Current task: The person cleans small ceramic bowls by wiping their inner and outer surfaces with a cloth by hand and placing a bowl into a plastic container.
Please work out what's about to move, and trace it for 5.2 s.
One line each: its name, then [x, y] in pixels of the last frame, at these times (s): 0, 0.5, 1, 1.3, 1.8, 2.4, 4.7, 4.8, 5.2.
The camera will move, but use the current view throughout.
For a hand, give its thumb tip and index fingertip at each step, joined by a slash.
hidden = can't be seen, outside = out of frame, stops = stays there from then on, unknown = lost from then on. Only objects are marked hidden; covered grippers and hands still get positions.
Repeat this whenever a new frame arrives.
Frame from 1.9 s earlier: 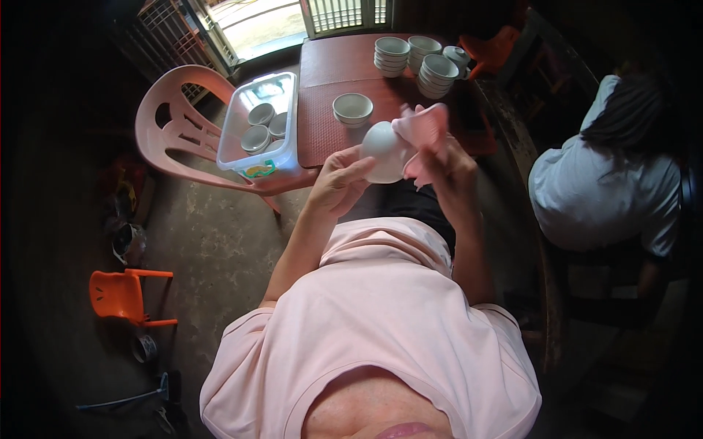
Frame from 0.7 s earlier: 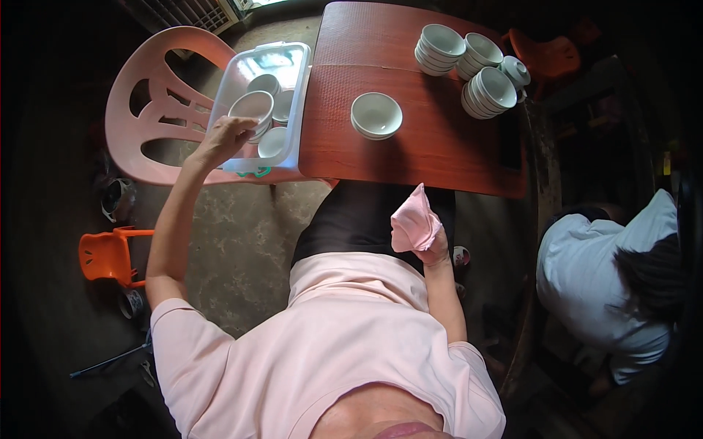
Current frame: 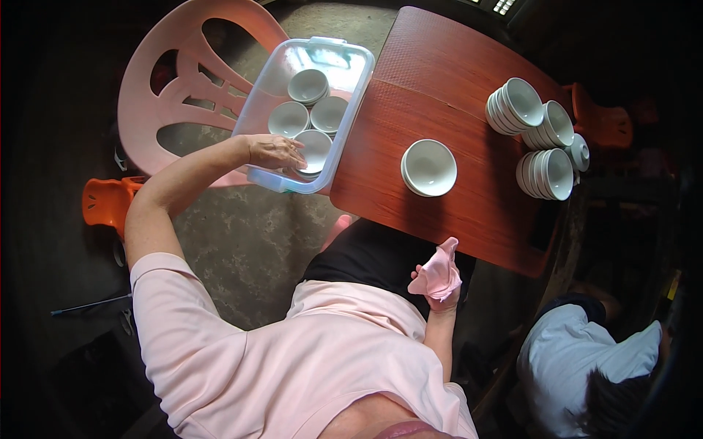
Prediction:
small white ceramic bowl: [429, 167] [429, 167] [429, 167] [429, 167] [429, 167] [423, 163] [408, 293] [413, 282] [398, 308]
pink cloth: [438, 273] [440, 272] [439, 272] [438, 272] [435, 268] [496, 243] [423, 299] [415, 314] [399, 321]
right hand: [454, 262]/[441, 249] [454, 261]/[443, 252] [455, 260]/[440, 252] [454, 260]/[439, 252] [444, 277]/[443, 250] [524, 247]/[518, 218] [423, 312]/[412, 287] [423, 323]/[422, 296] [405, 306]/[404, 286]

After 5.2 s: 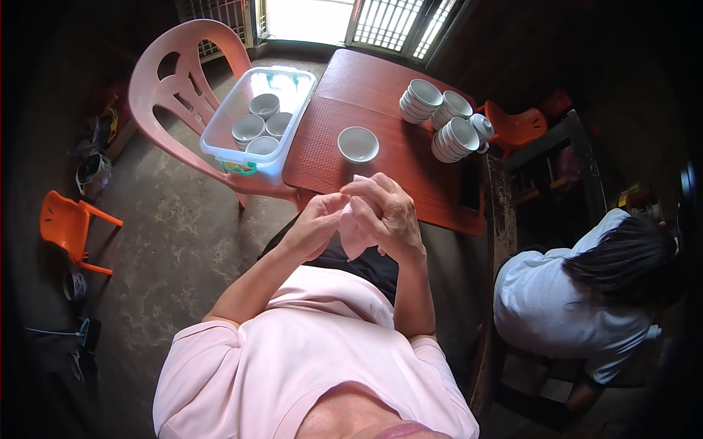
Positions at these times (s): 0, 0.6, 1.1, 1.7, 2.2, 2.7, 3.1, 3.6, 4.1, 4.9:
small white ceramic bowl: [351, 216] [361, 217] [363, 219] [359, 204] [359, 210] [366, 216] [365, 230] [355, 229] [351, 219] [371, 214]
pink cloth: [355, 227] [372, 215] [382, 213] [375, 216] [384, 210] [387, 215] [372, 220] [356, 225] [354, 222] [391, 225]
left hand: [350, 205]/[363, 203] [357, 220]/[361, 216] [359, 215]/[363, 213] [344, 185]/[367, 190] [344, 200]/[361, 193] [353, 207]/[359, 204] [362, 226]/[370, 217] [356, 208]/[370, 204] [342, 194]/[366, 199] [352, 209]/[362, 205]
right hand: [357, 206]/[352, 187] [379, 194]/[374, 201] [396, 190]/[382, 202] [380, 227]/[375, 206] [388, 208]/[386, 192] [392, 193]/[384, 202] [380, 198]/[376, 209] [357, 219]/[355, 200] [359, 217]/[361, 197] [405, 202]/[392, 197]

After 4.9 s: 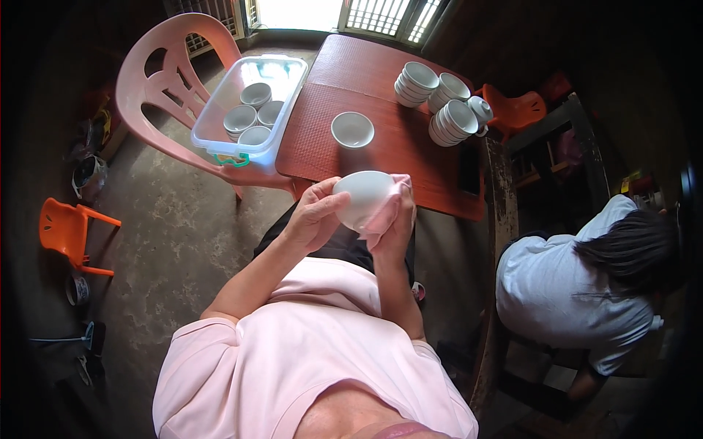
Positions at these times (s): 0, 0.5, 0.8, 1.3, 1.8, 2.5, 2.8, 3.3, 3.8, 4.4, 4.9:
small white ceramic bowl: [365, 201] [366, 215] [356, 227] [341, 213] [346, 213] [360, 206] [357, 212] [351, 213] [352, 217] [354, 222] [357, 198]
pink cloth: [386, 212] [396, 218] [355, 212] [342, 215] [350, 220] [378, 207] [373, 217] [362, 219] [364, 226] [363, 225] [369, 203]
left hand: [344, 197]/[355, 192] [349, 201]/[354, 199] [356, 223]/[367, 213] [329, 184]/[352, 185] [332, 189]/[354, 188] [346, 196]/[351, 195] [352, 209]/[355, 204] [355, 225]/[361, 211] [367, 225]/[373, 216] [346, 195]/[363, 195] [330, 176]/[356, 182]
right hand: [399, 187]/[386, 183] [413, 193]/[392, 193] [357, 192]/[356, 199] [345, 215]/[343, 195] [353, 200]/[350, 182] [391, 180]/[377, 179] [375, 189]/[370, 198] [367, 191]/[373, 207] [360, 187]/[367, 203] [360, 198]/[354, 184] [360, 213]/[359, 194]

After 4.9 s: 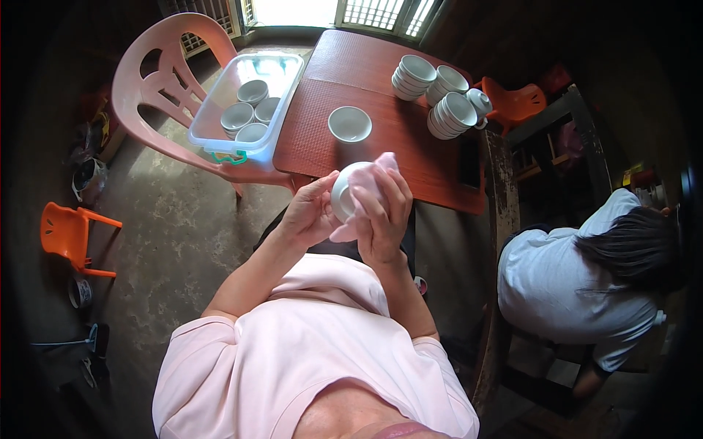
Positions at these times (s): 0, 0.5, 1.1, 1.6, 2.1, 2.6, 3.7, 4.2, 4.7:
small white ceramic bowl: [355, 192] [359, 184] [361, 202] [365, 206] [361, 211] [348, 181] [355, 201] [367, 217] [360, 213]
pink cloth: [367, 198] [378, 201] [384, 201] [384, 204] [381, 202] [367, 198] [372, 199] [379, 199] [382, 210]
left hand: [327, 170]/[354, 177] [336, 176]/[352, 172] [357, 211]/[368, 198] [361, 219]/[374, 201] [351, 201]/[367, 192] [317, 166]/[348, 168] [359, 230]/[365, 213] [366, 245]/[376, 224] [361, 235]/[364, 220]
right hand: [358, 208]/[358, 188] [388, 175]/[378, 162] [391, 172]/[377, 177] [386, 176]/[374, 178] [390, 176]/[370, 169] [353, 210]/[360, 184] [373, 184]/[360, 165] [374, 189]/[375, 196] [385, 181]/[381, 197]

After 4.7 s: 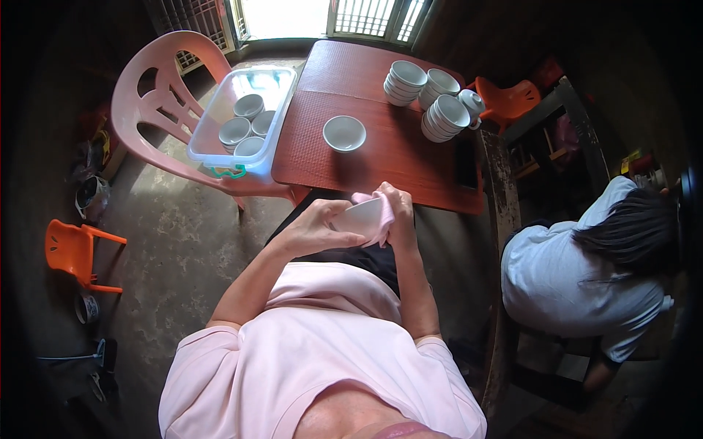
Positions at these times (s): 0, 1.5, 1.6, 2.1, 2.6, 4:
small white ceramic bowl: [358, 221] [350, 194] [352, 197] [349, 220] [346, 207] [355, 217]
pink cloth: [380, 216] [365, 214] [364, 218] [362, 221] [361, 213] [366, 219]
left hand: [360, 242]/[363, 227] [319, 174]/[349, 178] [320, 176]/[351, 181] [341, 202]/[357, 197] [349, 211]/[352, 197] [359, 225]/[360, 214]
right hand: [381, 188]/[379, 204] [357, 229]/[361, 201] [352, 232]/[359, 207] [368, 188]/[353, 188] [368, 182]/[360, 187] [365, 183]/[369, 194]

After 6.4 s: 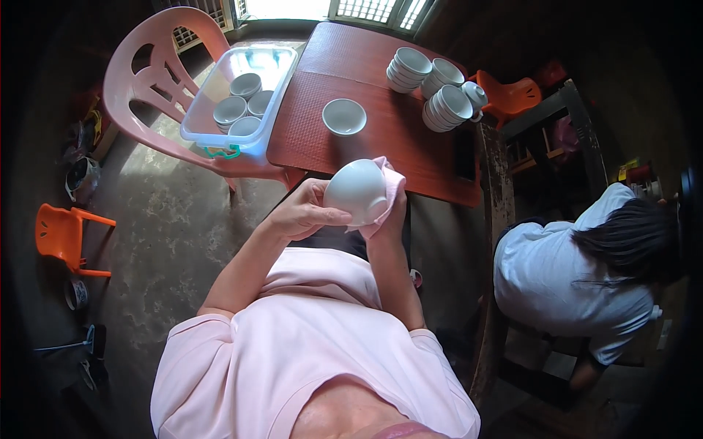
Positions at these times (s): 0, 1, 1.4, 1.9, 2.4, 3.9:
small white ceramic bowl: [356, 192] [345, 186] [342, 217] [343, 216] [342, 212] [357, 209]
pink cloth: [387, 195] [368, 202] [364, 222] [363, 214] [361, 212] [382, 203]
left hand: [348, 223]/[360, 205] [315, 171]/[351, 167] [325, 197]/[353, 186] [336, 211]/[356, 198] [338, 218]/[354, 202] [353, 241]/[355, 227]
right hand: [402, 172]/[377, 163] [371, 209]/[371, 179] [359, 183]/[342, 176] [365, 168]/[344, 172] [358, 171]/[340, 173] [377, 172]/[369, 178]

